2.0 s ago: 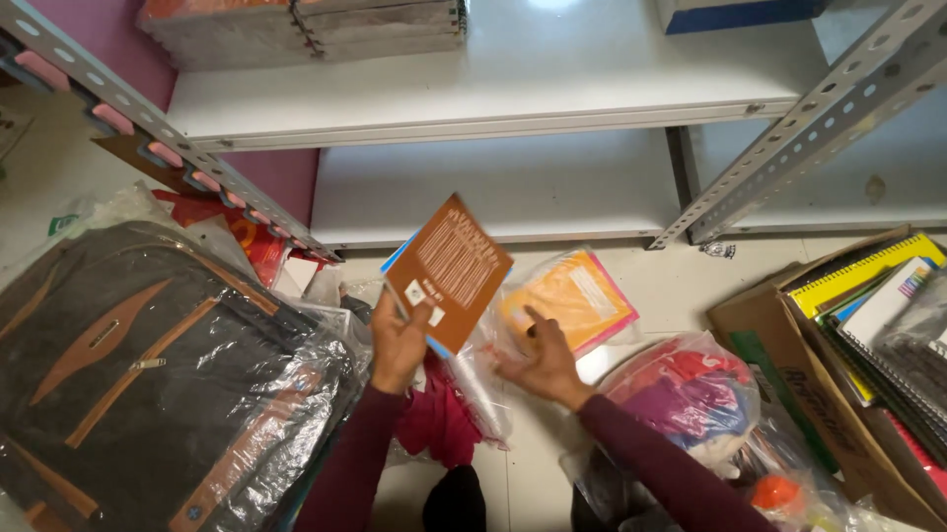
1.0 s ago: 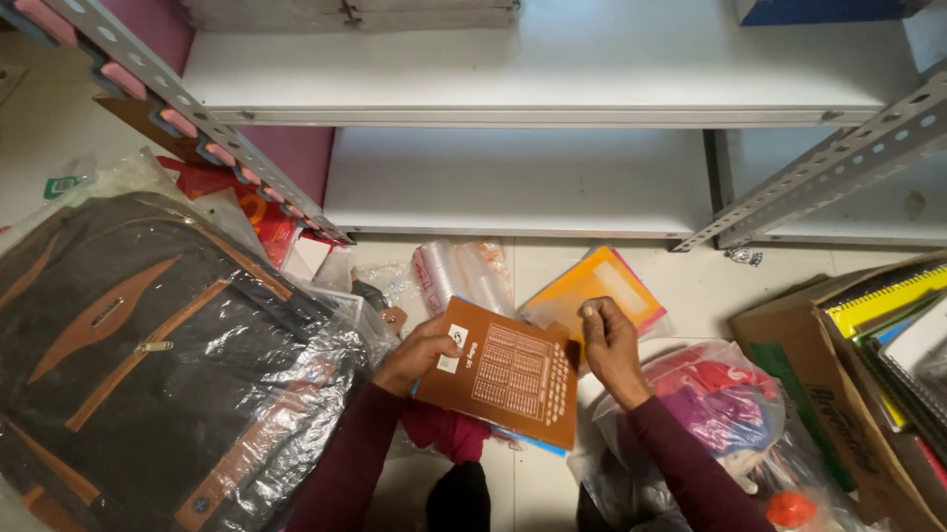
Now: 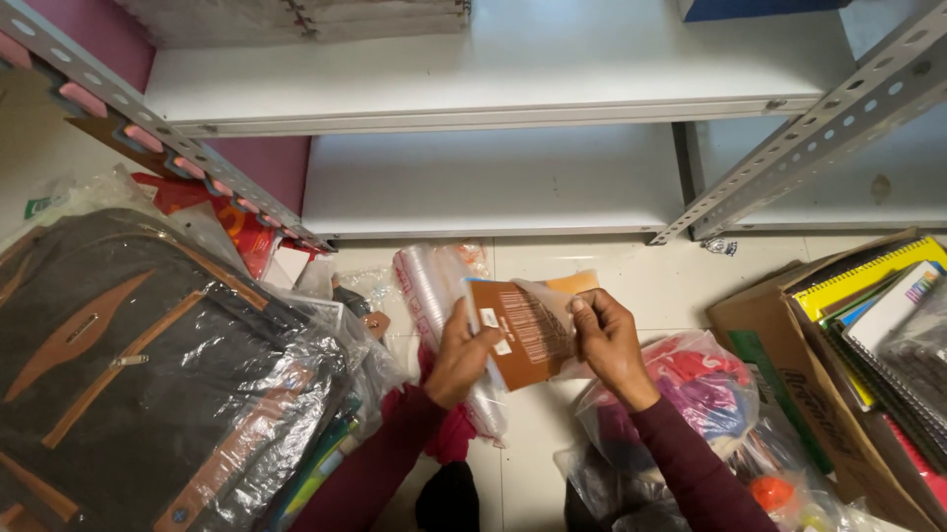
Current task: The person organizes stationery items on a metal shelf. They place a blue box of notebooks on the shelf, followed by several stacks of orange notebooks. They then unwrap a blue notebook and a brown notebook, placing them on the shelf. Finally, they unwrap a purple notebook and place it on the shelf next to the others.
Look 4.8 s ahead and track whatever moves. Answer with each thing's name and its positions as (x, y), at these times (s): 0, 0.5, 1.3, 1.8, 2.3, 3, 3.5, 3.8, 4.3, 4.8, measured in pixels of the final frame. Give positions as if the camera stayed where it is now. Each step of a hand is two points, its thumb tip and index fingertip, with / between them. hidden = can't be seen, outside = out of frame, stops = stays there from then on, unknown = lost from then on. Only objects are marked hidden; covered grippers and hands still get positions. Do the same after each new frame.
brown and blue notebooks: (521, 331) (573, 326) hidden hidden hidden hidden hidden hidden hidden hidden
plastic-wrapped notebook pack with purple and orange covers: (562, 310) (564, 329) (601, 329) (579, 347) (591, 352) (564, 340) (578, 355) (574, 366) (572, 357) (569, 345)
left hand: (489, 330)/(470, 292) (596, 380)/(595, 320) (613, 385)/(602, 378) (615, 394)/(608, 381) (580, 351)/(586, 351) (562, 297)/(556, 247) (556, 351)/(554, 353) (576, 343)/(570, 338) (572, 331)/(563, 337) (564, 298)/(555, 318)
right hand: (576, 303)/(571, 314) (630, 290)/(623, 301) (645, 273)/(637, 281) (621, 314)/(615, 312) (610, 329)/(603, 328) (602, 336)/(597, 332) (603, 336)/(602, 330) (594, 342)/(597, 321) (616, 342)/(611, 311) (577, 373)/(604, 297)

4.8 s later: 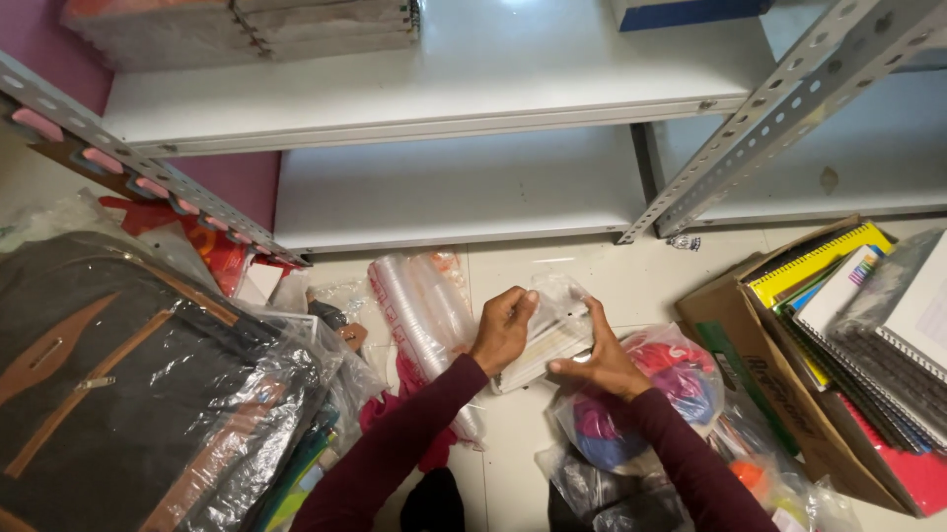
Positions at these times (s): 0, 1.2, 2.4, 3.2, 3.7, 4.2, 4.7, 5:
plastic-wrapped notebook pack with purple and orange covers: (543, 340) (529, 358) (532, 353) (527, 349) (525, 352) (525, 358) (536, 357) (533, 358)
left hand: (535, 294)/(529, 314) (546, 344)/(557, 315) (538, 337)/(545, 329) (534, 330)/(528, 318) (527, 327)/(522, 318) (531, 332)/(525, 302) (533, 377)/(539, 341) (543, 383)/(534, 334)
right hand: (551, 366)/(575, 292) (561, 345)/(557, 338) (543, 366)/(546, 336) (546, 369)/(550, 337) (537, 371)/(543, 329) (543, 382)/(543, 330) (546, 386)/(546, 336) (553, 377)/(547, 334)

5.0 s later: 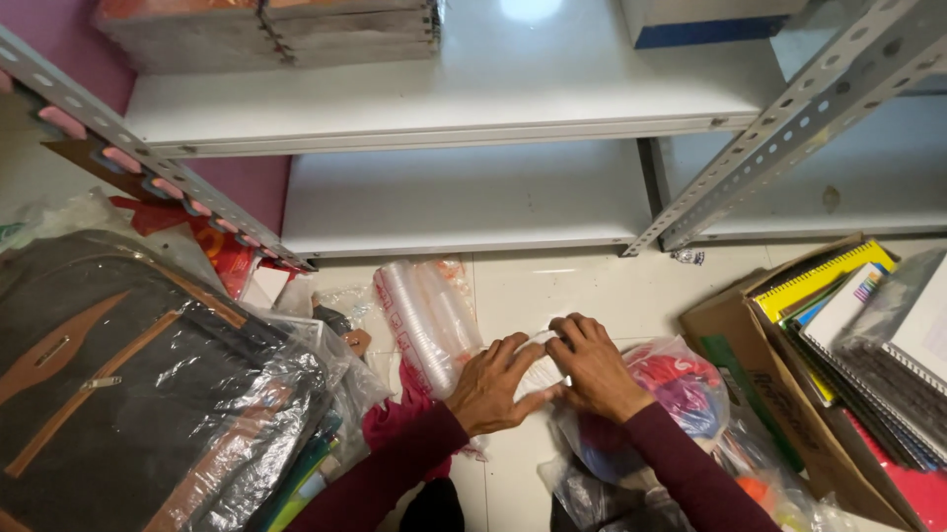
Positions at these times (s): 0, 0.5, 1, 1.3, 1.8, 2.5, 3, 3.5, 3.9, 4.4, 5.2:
plastic-wrapped notebook pack with purple and orange covers: (539, 371) (555, 350) (526, 341) (505, 302) (494, 279) (528, 132) (533, 78) (520, 64) (538, 46) (537, 16) outside
left hand: (549, 396)/(540, 347) (566, 374)/(529, 321) (519, 351)/(493, 307) (425, 306)/(450, 276) (419, 299)/(472, 299) (466, 181)/(477, 162) (498, 122)/(519, 131) (534, 114)/(551, 123) (486, 143)/(449, 96) (509, 99)/(477, 12) (505, 66)/outside
right hand: (557, 390)/(552, 346) (553, 377)/(559, 309) (565, 344)/(600, 287) (690, 281)/(626, 266) (509, 353)/(553, 222) (547, 177)/(564, 162) (541, 92)/(568, 106) (557, 55)/(559, 80) (577, 104)/(622, 42) (590, 58)/(611, 18) (653, 26)/outside

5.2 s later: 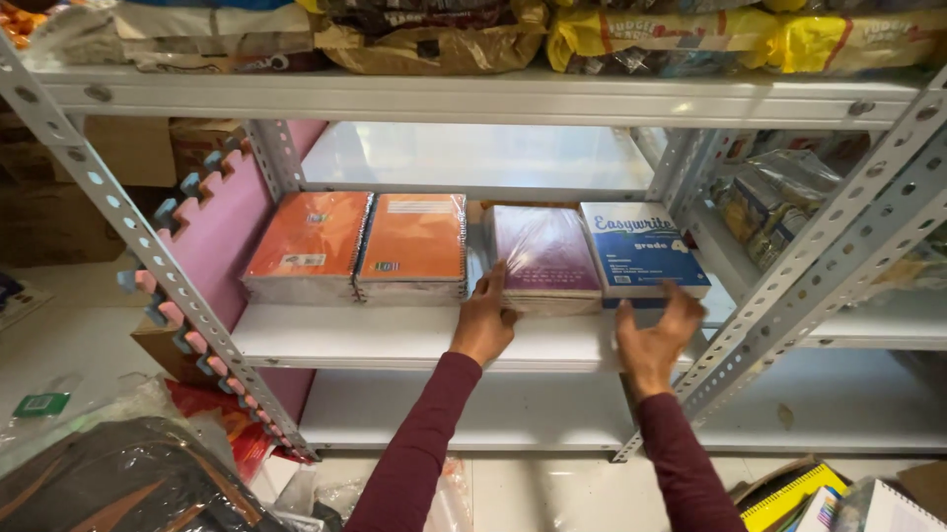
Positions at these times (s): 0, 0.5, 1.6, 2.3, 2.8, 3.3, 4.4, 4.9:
plastic-wrapped notebook pack with purple and orange covers: (543, 254) (543, 251) (549, 255) (522, 256) (512, 269) stops
blue Easywrite pad stack: (642, 251) (642, 246) (643, 248) (618, 250) (616, 251) (614, 247) (631, 334) (631, 334)
pack of white spiral notebooks: (894, 511) (894, 511) (894, 511) (894, 511) (894, 511) (894, 511) outside outside
left hand: (514, 312)/(500, 257) (510, 308)/(501, 255) (314, 220)/(262, 195) (311, 221)/(269, 203) (472, 317)/(462, 252) (497, 299)/(498, 262) (487, 310)/(485, 275) outside
right hand: (624, 300)/(657, 279) (582, 269)/(616, 240) (679, 261)/(722, 269) (660, 263)/(674, 258) (657, 263)/(669, 259) (658, 262)/(673, 255) outside outside

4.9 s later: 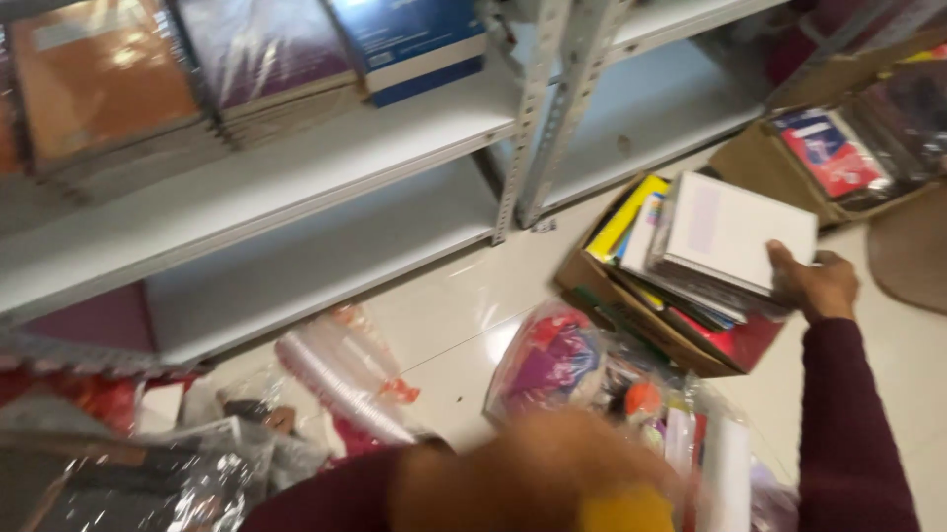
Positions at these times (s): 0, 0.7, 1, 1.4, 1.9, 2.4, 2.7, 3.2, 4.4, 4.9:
clear bag of colorful clothes: (547, 366) (534, 373) (514, 351) (474, 329) (470, 330) (471, 332) (466, 336) (482, 344) stops
left hand: (518, 383)/(547, 348) (490, 337)/(514, 297) (511, 393)/(490, 325) (453, 339)/(442, 314) (442, 340)/(434, 329) (484, 348)/(479, 335) (467, 304)/(463, 302) (442, 327)/(438, 315) (461, 355)/(455, 318) (476, 350)/(510, 319)
right hand: (772, 248)/(802, 264) (574, 353)/(591, 312) (523, 317)/(549, 308) (509, 341)/(499, 309) (502, 347)/(501, 332) (508, 332)/(504, 321) (505, 341)/(495, 322) (525, 333)/(539, 323) (517, 319)/(523, 338) (548, 386)/(537, 336)

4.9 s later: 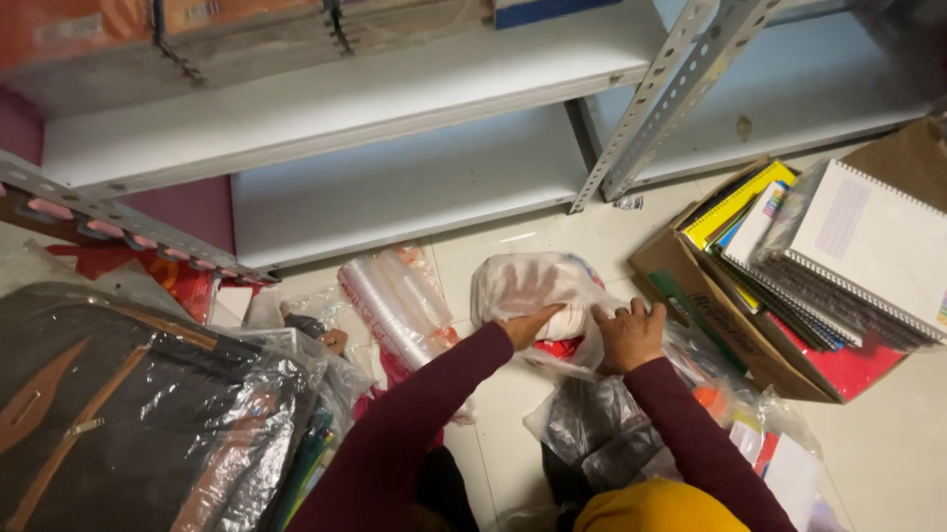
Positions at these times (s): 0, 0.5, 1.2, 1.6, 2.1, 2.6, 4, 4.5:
clear bag of colorful clothes: (540, 307) (548, 300) (546, 302) (538, 300) (558, 311) (545, 343) stops
red garment with white pattern: (558, 347) (558, 347) (558, 347) (578, 321) (556, 265) (591, 268) (662, 223) (621, 334)
left hand: (535, 315)/(580, 291) (528, 267)/(517, 255) (544, 318)/(544, 312) (569, 325)/(564, 324) (512, 222)/(534, 221) (563, 201)/(581, 216) (439, 155)/(435, 134) (613, 240)/(677, 148)
right hand: (602, 369)/(601, 316) (608, 370)/(605, 305) (611, 372)/(613, 303) (609, 369)/(609, 307) (604, 368)/(614, 299) (607, 293)/(605, 260) outside/(942, 158) (629, 241)/(612, 204)

